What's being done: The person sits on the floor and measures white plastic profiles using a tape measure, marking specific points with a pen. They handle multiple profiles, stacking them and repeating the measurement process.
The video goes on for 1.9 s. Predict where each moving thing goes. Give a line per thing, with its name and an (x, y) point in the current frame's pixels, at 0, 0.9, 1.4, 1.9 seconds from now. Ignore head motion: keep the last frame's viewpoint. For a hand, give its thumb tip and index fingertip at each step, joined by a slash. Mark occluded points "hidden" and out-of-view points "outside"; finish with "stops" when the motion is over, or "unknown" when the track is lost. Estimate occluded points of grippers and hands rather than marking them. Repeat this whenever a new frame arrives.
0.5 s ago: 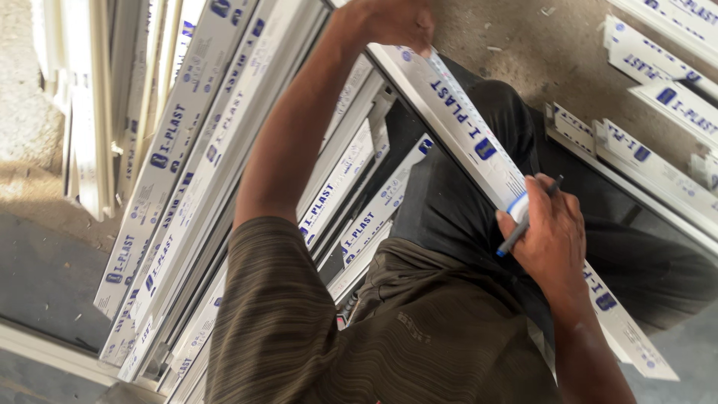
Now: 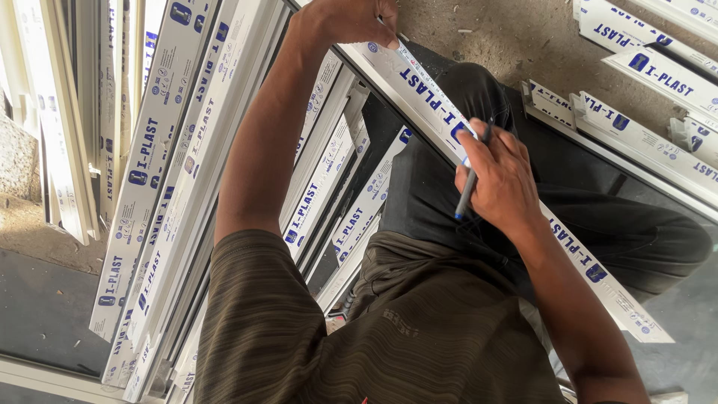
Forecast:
grey pen with blue cap: (472, 174) (456, 159) (469, 155) (466, 153)
small tape measure: (462, 151) (449, 105) stops
left hand: (395, 46)/(390, 34) (417, 74)/(418, 60) (421, 73)/(420, 61) (426, 77)/(423, 62)
right hand: (460, 165)/(464, 130) (438, 160)/(441, 126) (440, 131)/(446, 107) (449, 137)/(449, 113)

